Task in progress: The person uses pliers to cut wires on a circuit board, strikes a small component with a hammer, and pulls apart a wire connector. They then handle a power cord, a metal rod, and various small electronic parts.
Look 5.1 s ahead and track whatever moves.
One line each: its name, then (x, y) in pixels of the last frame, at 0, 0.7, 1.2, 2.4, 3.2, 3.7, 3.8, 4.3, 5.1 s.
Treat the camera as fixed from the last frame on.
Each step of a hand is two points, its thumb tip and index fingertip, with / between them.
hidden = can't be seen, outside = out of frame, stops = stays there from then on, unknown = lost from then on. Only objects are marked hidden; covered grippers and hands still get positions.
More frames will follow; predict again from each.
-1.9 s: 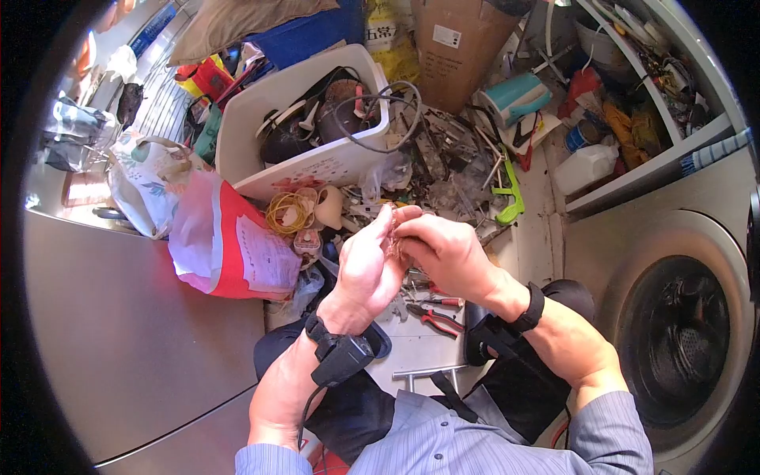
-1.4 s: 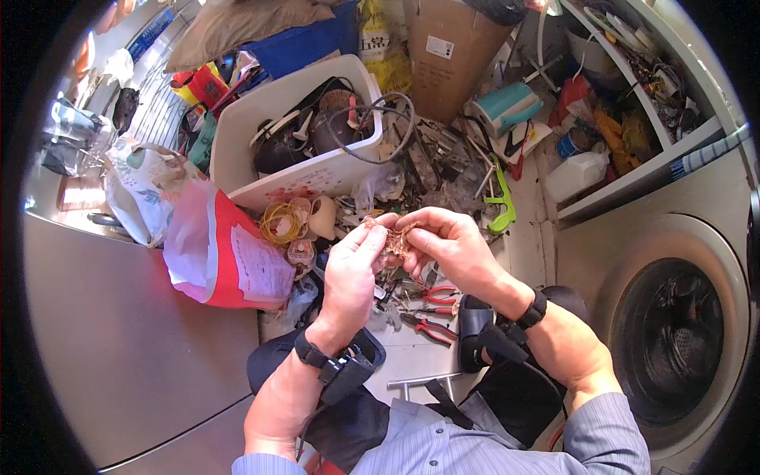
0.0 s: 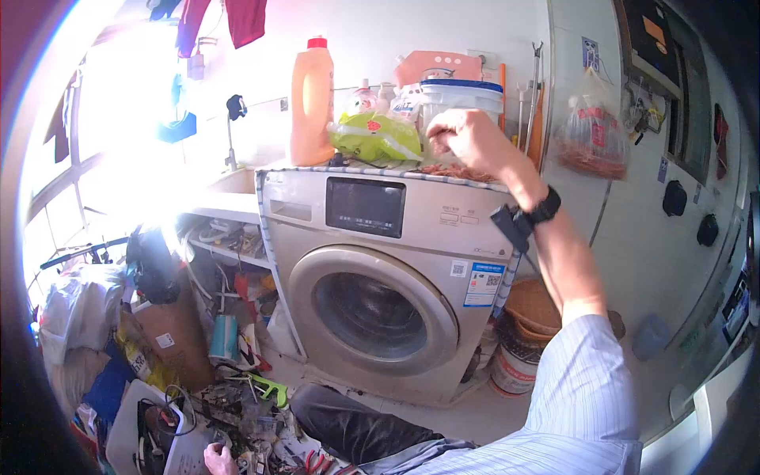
crumpled clear plastic bag: (212, 440) (212, 440) (212, 440) (212, 440) (212, 440) (216, 454) (219, 455) (205, 451) (203, 457)
left hand: (224, 448)/(219, 447) (208, 445)/(206, 448) (163, 459)/(164, 461) (231, 466)/(222, 458) (232, 449)/(228, 444) stops
right hand: (442, 136)/(431, 128) (370, 154)/(369, 145) (240, 430)/(227, 427) (255, 439)/(255, 439) (235, 425)/(229, 422) (236, 450)/(228, 450) (234, 449)/(228, 451) (216, 446)/(217, 446) (229, 443)/(227, 442)

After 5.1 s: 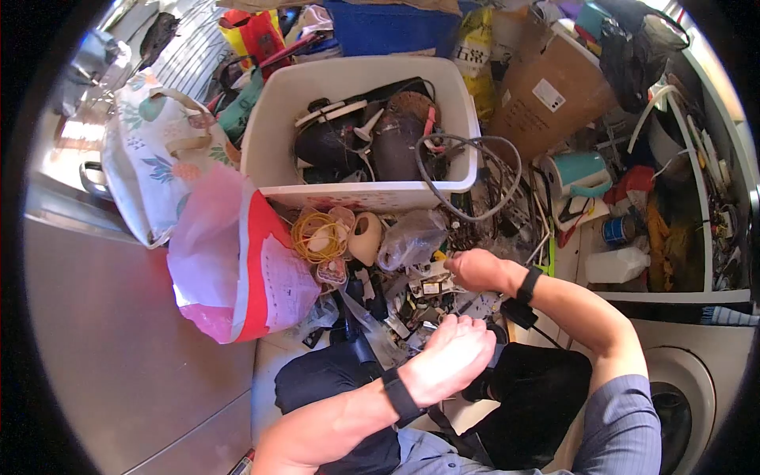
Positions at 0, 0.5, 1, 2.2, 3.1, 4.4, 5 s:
gray power cord with plug: (469, 176) (469, 174) (457, 149) (574, 207) (601, 264) (543, 281) (407, 317)
left hand: (472, 356)/(478, 343) (470, 363)/(474, 346) (470, 351)/(470, 336) (473, 303)/(465, 289) (492, 223)/(524, 220) (485, 324)/(443, 282) (422, 309)/(459, 310)
right hand: (459, 280)/(458, 271) (475, 136)/(476, 124) (488, 140)/(494, 138) (636, 245)/(633, 232) (665, 299)/(652, 296) (604, 343)/(610, 321) (469, 405)/(488, 386)

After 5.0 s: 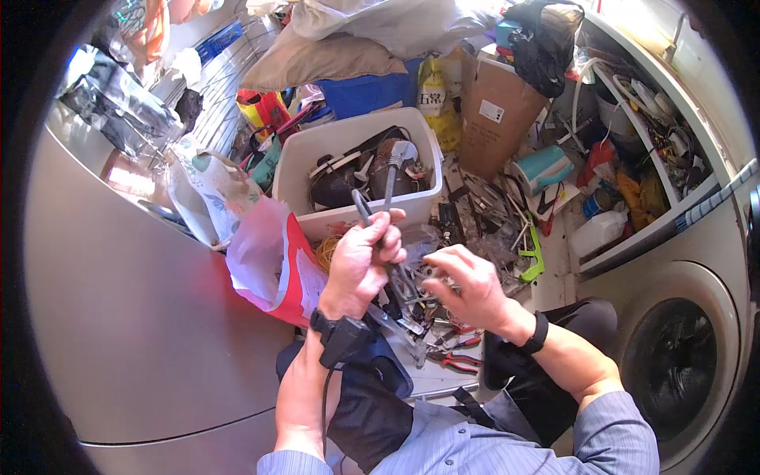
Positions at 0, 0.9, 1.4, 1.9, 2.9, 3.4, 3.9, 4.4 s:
gray power cord with plug: (386, 243) (353, 252) (353, 256) (403, 274) (411, 272) (410, 246) (411, 245) (397, 251)
left hand: (380, 212)/(401, 214) (300, 227)/(329, 230) (307, 224)/(329, 228) (386, 249)/(388, 252) (401, 258)/(403, 262) (421, 289)/(431, 277) (420, 280)/(427, 267) (367, 236)/(370, 246)
right hand: (428, 282)/(432, 260) (458, 262)/(456, 258) (455, 264)/(453, 259) (446, 264)/(442, 258) (448, 265)/(445, 255) (474, 236)/(462, 227) (476, 240)/(459, 217) (438, 274)/(441, 238)

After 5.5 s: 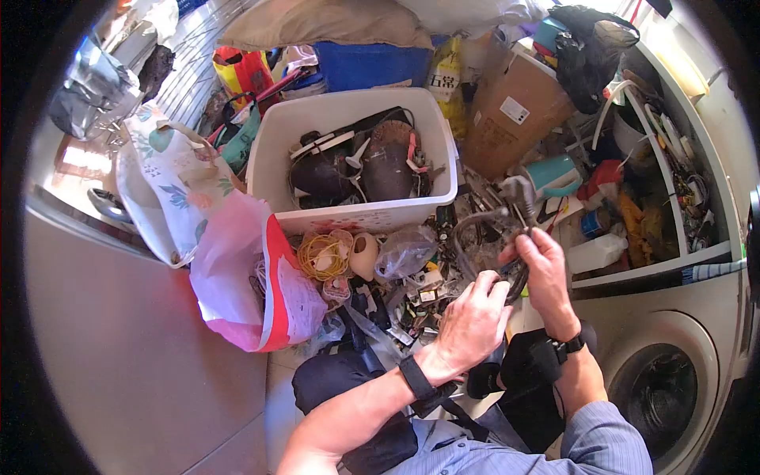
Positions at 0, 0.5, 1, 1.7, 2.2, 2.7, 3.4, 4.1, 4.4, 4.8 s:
gray power cord with plug: (493, 243) (472, 204) (398, 196) (413, 221) (412, 225) (410, 250) (494, 234) (306, 252) (318, 260) (321, 259)
red and pink plastic bag: (253, 275) (253, 275) (253, 275) (253, 275) (253, 275) (253, 275) (253, 275) (253, 275) (249, 293) (249, 298)
left hand: (508, 308)/(505, 289) (466, 290)/(459, 287) (452, 325)/(453, 319) (427, 337)/(427, 333) (434, 317)/(427, 302) (452, 321)/(444, 302) (455, 408)/(453, 404) (467, 384)/(469, 378) (476, 383)/(489, 367) (469, 380)/(465, 381)
right hand: (519, 237)/(511, 241) (499, 189)/(494, 197) (422, 215)/(419, 218) (432, 255)/(426, 256) (432, 261)/(422, 258) (427, 289)/(418, 277) (528, 216)/(521, 199) (323, 253)/(320, 244) (314, 288)/(315, 277) (322, 291)/(322, 284)

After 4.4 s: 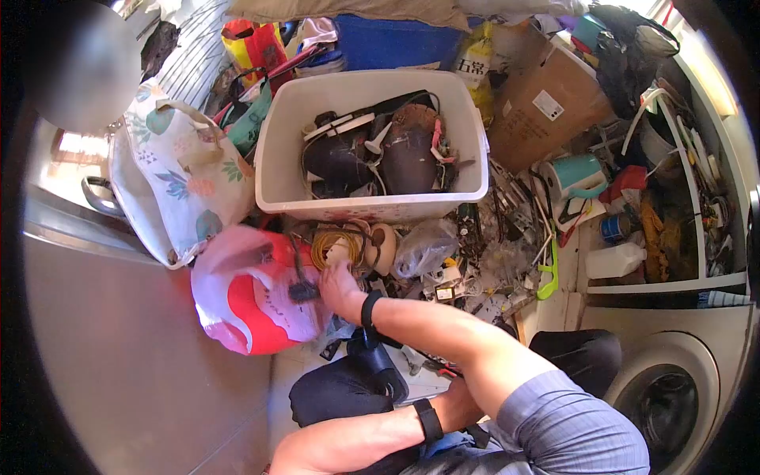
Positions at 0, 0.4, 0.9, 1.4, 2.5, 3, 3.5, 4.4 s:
rusty metal rod: (465, 163) (465, 163) (465, 163) (448, 159) (472, 119) (444, 198) (358, 199) (382, 207)
black ribbed cord stub with wires and small parts: hidden hidden hidden hidden (446, 150) (420, 223) (431, 207) (454, 190)
left hand: (494, 395)/(509, 379) (489, 394)/(483, 394) (477, 392)/(478, 383) (478, 380)/(476, 374) (467, 286)/(457, 274) (450, 231)/(445, 211) (371, 207)/(378, 198) (381, 202)/(387, 190)
right hand: (327, 286)/(327, 273) (337, 291)/(336, 283) (468, 148)/(470, 143) (458, 158)/(462, 158) (511, 76)/(512, 74) (473, 213)/(476, 202) (455, 239)/(452, 237) (464, 187)/(460, 175)

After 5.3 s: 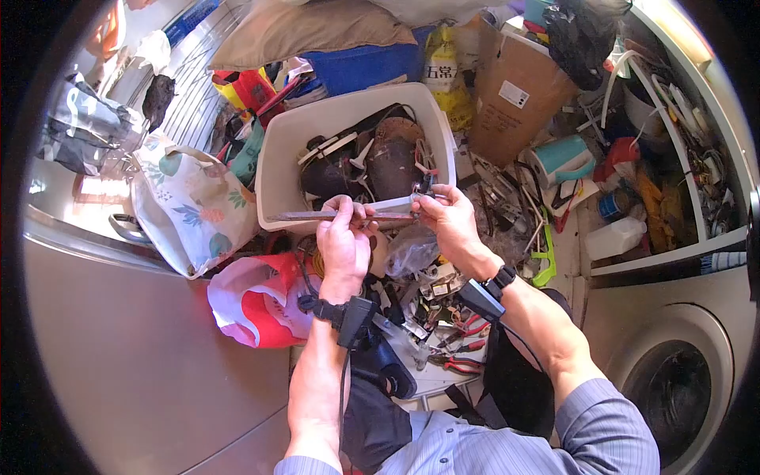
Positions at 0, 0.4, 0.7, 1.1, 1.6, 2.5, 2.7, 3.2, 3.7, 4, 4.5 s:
rusty metal rod: (344, 216) (350, 214) (359, 220) (363, 237) (402, 264) (401, 292) (394, 291) (403, 295) (391, 286) (375, 285) (359, 281)
black ribbed cord stub with wires and small parts: (423, 191) (423, 191) (411, 199) (396, 248) (432, 237) (448, 262) (445, 258) (456, 260) (420, 275) (386, 248) (372, 263)
left hand: (345, 197)/(348, 198) (364, 195)/(370, 198) (373, 202)/(384, 205) (385, 230)/(399, 231) (428, 263)/(439, 251) (430, 290)/(438, 291) (422, 283)/(430, 286) (428, 284)/(437, 285) (405, 259)/(420, 249) (368, 240)/(374, 238) (354, 239)/(359, 240)
right hand: (422, 197)/(426, 186) (423, 197)/(427, 189) (416, 209)/(417, 194) (419, 296)/(410, 286) (460, 256)/(446, 241) (472, 237)/(467, 229) (472, 235)/(466, 236) (476, 251)/(469, 239) (459, 320)/(447, 304) (455, 334)/(442, 332) (458, 325)/(444, 324)

